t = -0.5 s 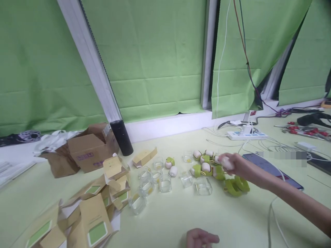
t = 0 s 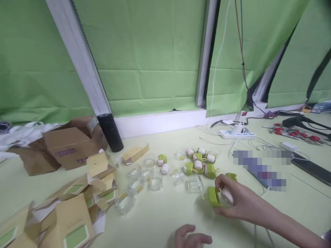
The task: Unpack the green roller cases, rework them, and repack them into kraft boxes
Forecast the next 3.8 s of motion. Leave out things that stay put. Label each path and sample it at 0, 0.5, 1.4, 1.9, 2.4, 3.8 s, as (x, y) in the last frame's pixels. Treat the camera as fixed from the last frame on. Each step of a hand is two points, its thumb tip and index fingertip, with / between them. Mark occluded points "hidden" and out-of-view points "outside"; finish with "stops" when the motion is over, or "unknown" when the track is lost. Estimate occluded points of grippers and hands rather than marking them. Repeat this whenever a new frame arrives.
green roller case: (214, 197) (177, 247) (178, 245) hidden hidden outside
white roller: (228, 196) (201, 219) outside outside outside outside
right hand: (218, 208)/(218, 193) (200, 231)/(190, 214) outside outside outside outside/(175, 233)

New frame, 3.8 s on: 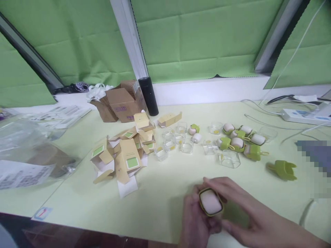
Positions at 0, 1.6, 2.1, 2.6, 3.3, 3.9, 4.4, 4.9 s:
green roller case: (210, 203) hidden (204, 131) stops
green roller case: (284, 170) (284, 170) (283, 164) (206, 191) (206, 204) (206, 204) (213, 208) (209, 205)
white roller: (197, 138) (196, 134) (207, 158) (226, 197) (210, 193) (214, 203) (213, 205) (210, 210)
right hand: (222, 210)/(204, 184) (191, 129)/(192, 124) (290, 175)/(284, 157) (219, 211)/(215, 194) (214, 204)/(200, 189) (211, 214)/(197, 194) (215, 225)/(200, 188) (225, 214)/(221, 214)

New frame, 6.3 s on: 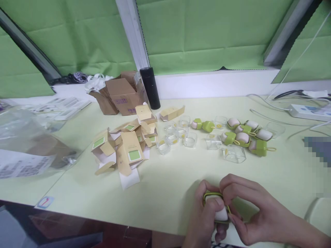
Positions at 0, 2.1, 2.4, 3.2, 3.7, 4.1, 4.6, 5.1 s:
green roller case: (216, 207) (262, 170) stops
kraft box with green label: (132, 148) (191, 157) (211, 154) (197, 157) (200, 148) stops
kraft box with green label: (144, 112) (144, 112) (144, 112) (144, 112) (171, 123) (212, 121) (240, 147) (278, 162)
left hand: (220, 200)/(218, 196) (185, 165)/(173, 143) (209, 154)/(206, 148) (197, 173)/(183, 145) (153, 130)/(174, 129) (221, 121)/(195, 106) (232, 143)/(199, 118) (247, 174)/(218, 136)

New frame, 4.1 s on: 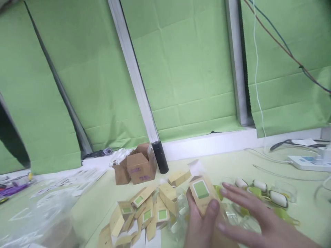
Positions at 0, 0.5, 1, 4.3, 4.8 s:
kraft box with green label: (205, 200) (231, 226) (263, 247) hidden hidden
kraft box with green label: (168, 194) (168, 194) (168, 194) (242, 236) outside
left hand: (212, 198)/(197, 178) (227, 219)/(202, 190) outside/(225, 208) (224, 215)/(213, 206) (246, 237)/(226, 216)
right hand: outside/(220, 221) outside/(244, 213) (268, 220)/(260, 209) outside outside

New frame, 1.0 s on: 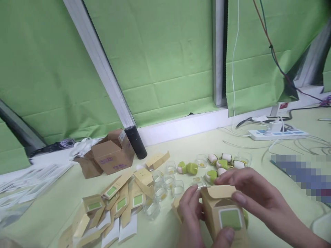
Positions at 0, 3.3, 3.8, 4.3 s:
kraft box with green label: (227, 219) hidden hidden (190, 206)
kraft box with green label: (144, 182) (210, 211) (220, 222) (243, 236)
left hand: (228, 232)/(196, 188) (194, 199)/(185, 188) (213, 217)/(196, 196) (245, 237)/(214, 199)
right hand: (234, 195)/(228, 186) outside/(224, 231) outside/(234, 237) (227, 202)/(218, 194)

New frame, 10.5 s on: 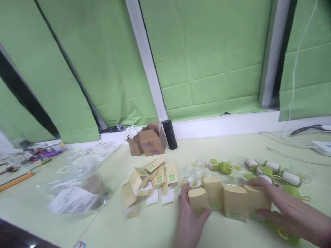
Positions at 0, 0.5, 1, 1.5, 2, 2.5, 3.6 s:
kraft box with green label: (199, 201) (202, 193) stops
kraft box with green label: (155, 165) (159, 158) (164, 135) (209, 153) (242, 138) (242, 136) outside
left hand: (207, 212)/(191, 185) (164, 159)/(162, 156) (170, 142)/(160, 137) (209, 144)/(214, 142) (247, 140)/(224, 130) (241, 134)/(231, 131) outside/(276, 156)

